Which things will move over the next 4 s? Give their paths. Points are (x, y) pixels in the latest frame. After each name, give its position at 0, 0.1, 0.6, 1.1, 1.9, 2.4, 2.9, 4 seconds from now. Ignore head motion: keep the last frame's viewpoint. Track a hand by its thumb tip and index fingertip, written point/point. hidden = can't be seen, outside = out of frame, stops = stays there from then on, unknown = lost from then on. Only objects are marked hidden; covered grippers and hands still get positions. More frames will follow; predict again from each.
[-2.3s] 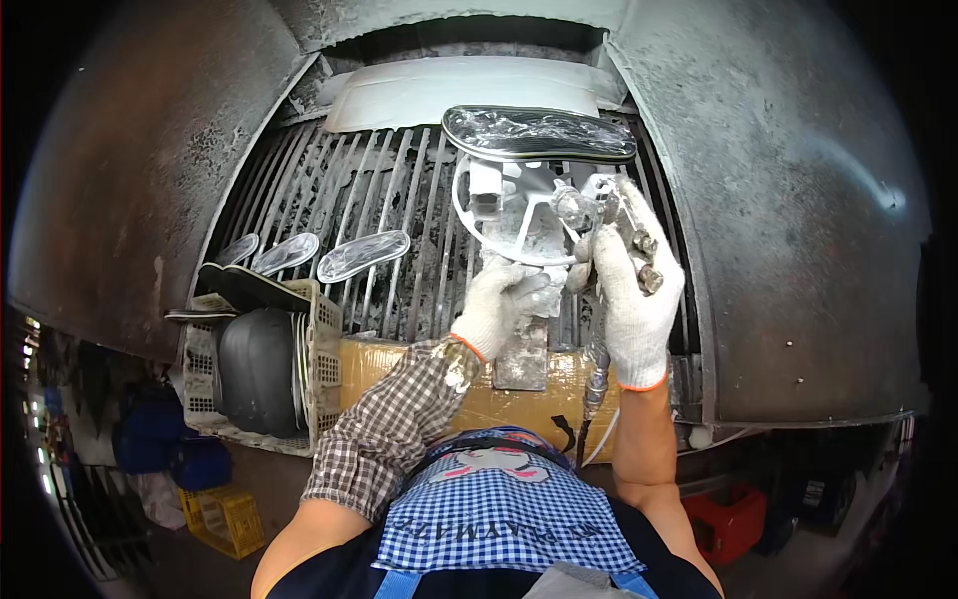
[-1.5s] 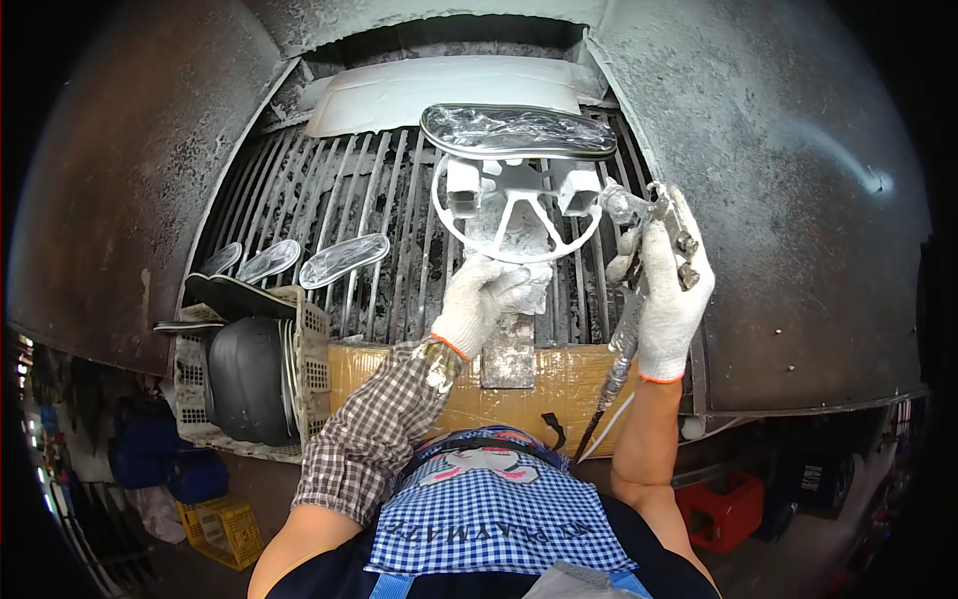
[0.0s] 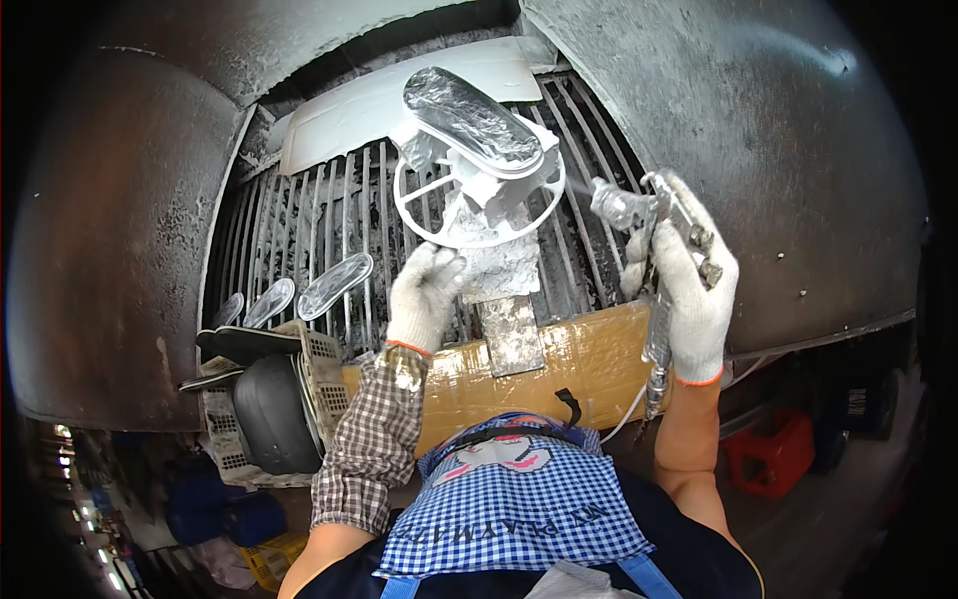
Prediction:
metal spray gun: (659, 222) (658, 221) (637, 218) (594, 215) (606, 188) (604, 182) (541, 199) (635, 208)
left hand: (425, 257)/(436, 243) (442, 262)/(455, 245) (421, 254)/(442, 236) (387, 239)/(407, 229) (377, 231)/(389, 222) (431, 261)/(448, 249) (441, 255)/(464, 240) (405, 254)/(427, 236)
right hand: (663, 224)/(658, 181) (657, 229)/(655, 184) (639, 229)/(631, 182) (588, 224)/(585, 176) (597, 198)/(599, 161) (590, 188)/(605, 144) (533, 214)/(538, 163) (636, 218)/(637, 170)

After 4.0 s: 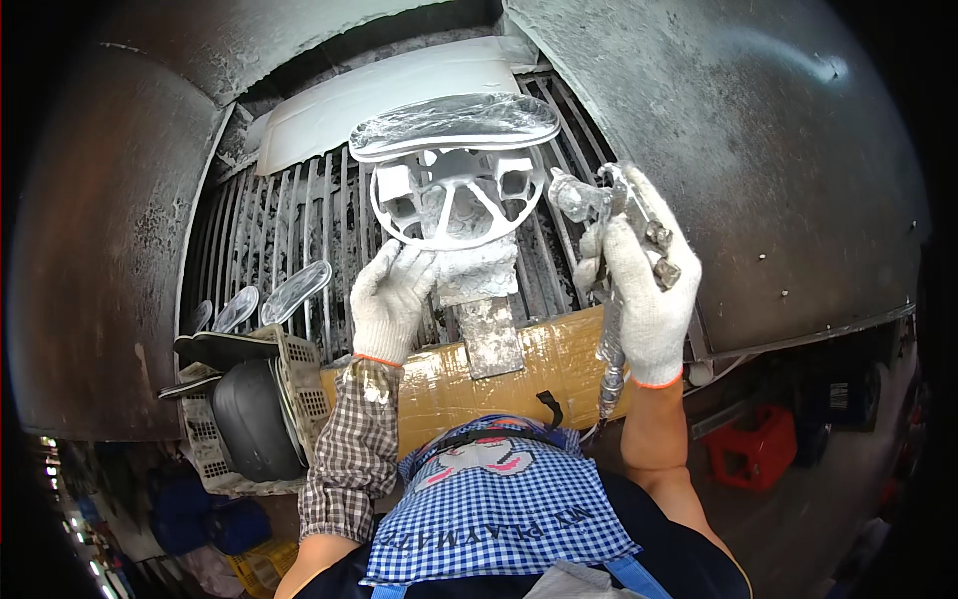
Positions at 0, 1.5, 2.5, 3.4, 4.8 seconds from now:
metal spray gun: (617, 213) (630, 248) (565, 189) (632, 197) (640, 318)
film-covered sole stack with white edge: (455, 126) (447, 140) (428, 134) (441, 124) (379, 119)
left hand: (381, 257)/(403, 239) (383, 256)/(404, 242) (402, 263)/(426, 246) (360, 231)/(375, 228) (433, 150)/(404, 129)
right hand: (618, 224)/(619, 174) (628, 267)/(629, 210) (559, 201)/(557, 159) (622, 206)/(633, 163) (643, 319)/(655, 288)

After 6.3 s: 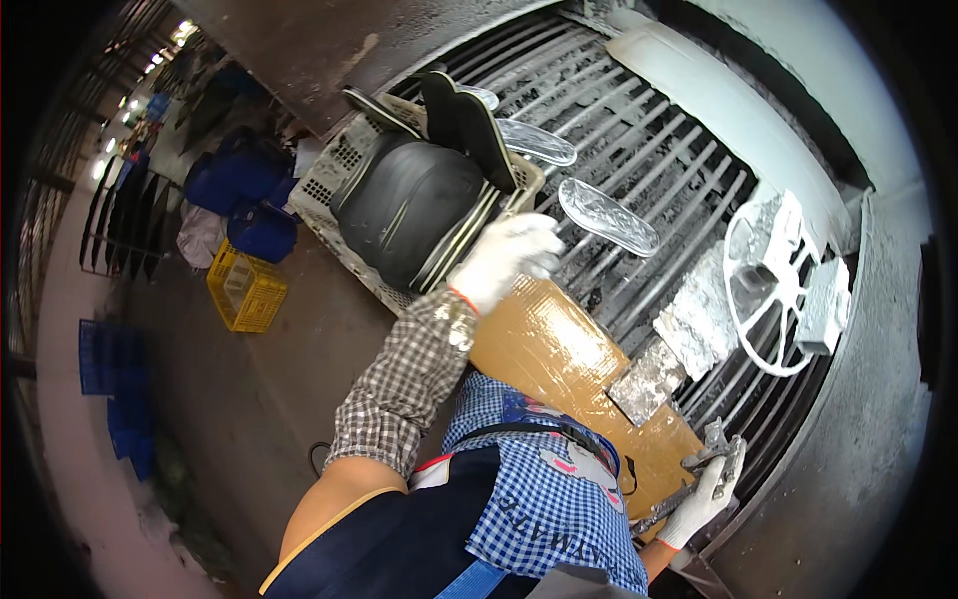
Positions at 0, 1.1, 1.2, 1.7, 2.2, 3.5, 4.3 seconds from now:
metal spray gun: (717, 454) (712, 441) (713, 440) (701, 422) (704, 425) (705, 463) (690, 490)
thick bunch of black soles: (422, 214) (427, 208) (425, 207) (432, 194) (409, 156) (543, 295) (597, 363)
left hand: (549, 236)/(554, 229) (441, 222)/(396, 168) (442, 220)/(398, 165) (445, 201)/(414, 162) (420, 138)/(365, 101) (566, 304)/(562, 244) (635, 362)/(621, 302)
right hand: (721, 460)/(740, 442) (721, 446)/(743, 426) (723, 445)/(748, 426) (720, 423)/(735, 402) (715, 418)/(732, 400) (704, 467)/(723, 452) (686, 494)/(705, 480)

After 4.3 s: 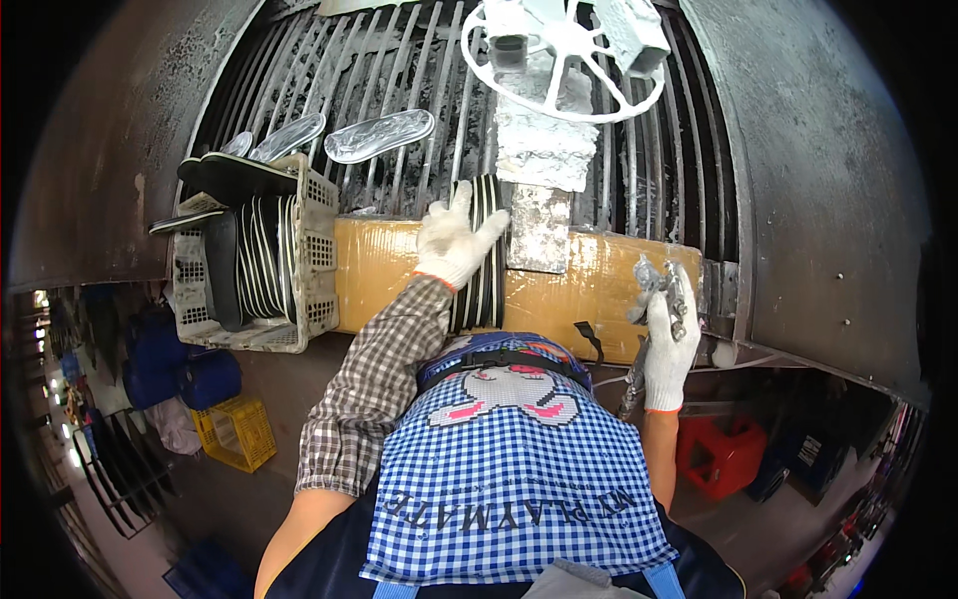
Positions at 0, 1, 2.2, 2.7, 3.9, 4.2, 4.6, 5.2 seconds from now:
metal spray gun: (660, 292) (658, 290) (659, 258) (651, 251) (657, 257) (666, 268) (654, 273) (661, 265)
film-covered black sole: (222, 270) (222, 270) (222, 260) (218, 262) (313, 238) (399, 261) (425, 257) (392, 264)
left hand: (506, 223)/(456, 187) (484, 241)/(436, 209) (236, 272)/(206, 266) (238, 280)/(202, 259) (286, 254)/(299, 198) (377, 274)/(374, 249) (402, 276)/(407, 248) (387, 259)/(388, 240)
right hand: (656, 299)/(669, 271) (660, 290)/(675, 261) (665, 253)/(676, 226) (658, 247)/(670, 219) (657, 255)/(671, 229) (664, 270)/(674, 247) (653, 276)/(669, 251) (663, 262)/(673, 241)

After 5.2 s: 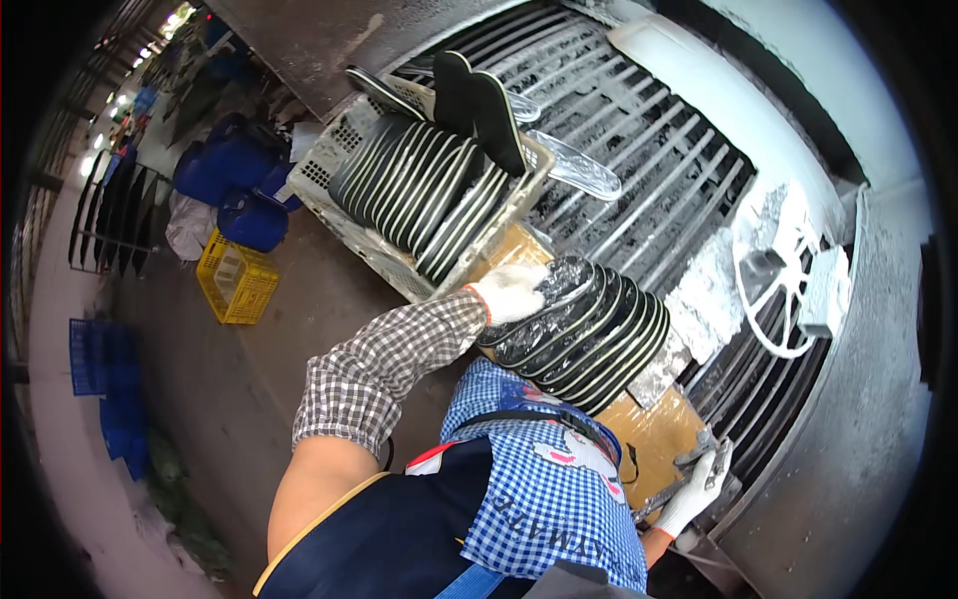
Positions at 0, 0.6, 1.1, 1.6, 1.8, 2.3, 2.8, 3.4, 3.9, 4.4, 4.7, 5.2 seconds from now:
small bunch of black soles: (482, 109) (488, 119) (441, 99) (448, 122) (436, 116) (575, 115) (515, 271) (527, 291) (530, 279) stops
left hand: (540, 294)/(548, 279) (480, 108)/(496, 84) (418, 64)/(435, 58) (440, 92)/(473, 67) (431, 81)/(457, 61) (545, 143)/(553, 94) (466, 322)/(475, 290) (518, 322)/(512, 271) (533, 343)/(521, 287) (396, 115)/(397, 77) (346, 79)/(367, 46) (353, 82)/(358, 74)

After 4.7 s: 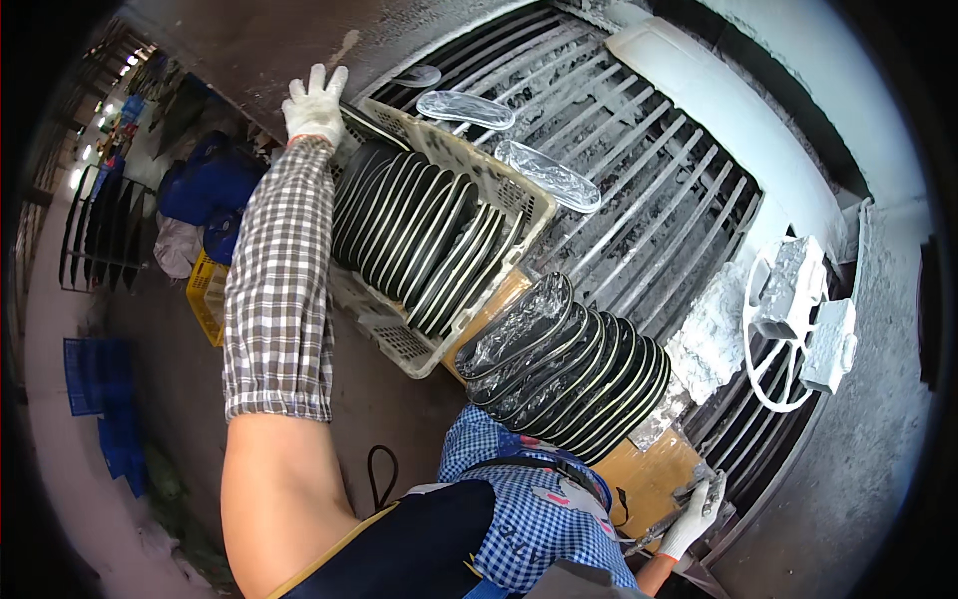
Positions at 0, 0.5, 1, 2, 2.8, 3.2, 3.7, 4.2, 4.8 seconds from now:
metal spray gun: (700, 485) (705, 488) (713, 476) (675, 497) (700, 495) (704, 521) (715, 522) (705, 516) (706, 518)
film-covered black sole pair: (370, 126) (371, 126) (467, 176) (710, 450) (728, 451) (721, 466) (579, 413) (737, 441) (848, 301)
left hand: (321, 107)/(343, 68) (330, 109)/(335, 100) (358, 176)/(367, 170) (678, 432)/(687, 431) (709, 440)/(716, 436) (711, 459)/(716, 449) (508, 437)/(519, 391) (715, 426)/(728, 373) (847, 237)/(842, 228)
right hand: (707, 481)/(725, 471) (697, 488)/(726, 474) (707, 474)/(738, 463) (657, 499)/(711, 467) (686, 495)/(734, 474) (691, 524)/(728, 508) (703, 524)/(732, 511) (698, 519)/(725, 509) (698, 516)/(720, 509)

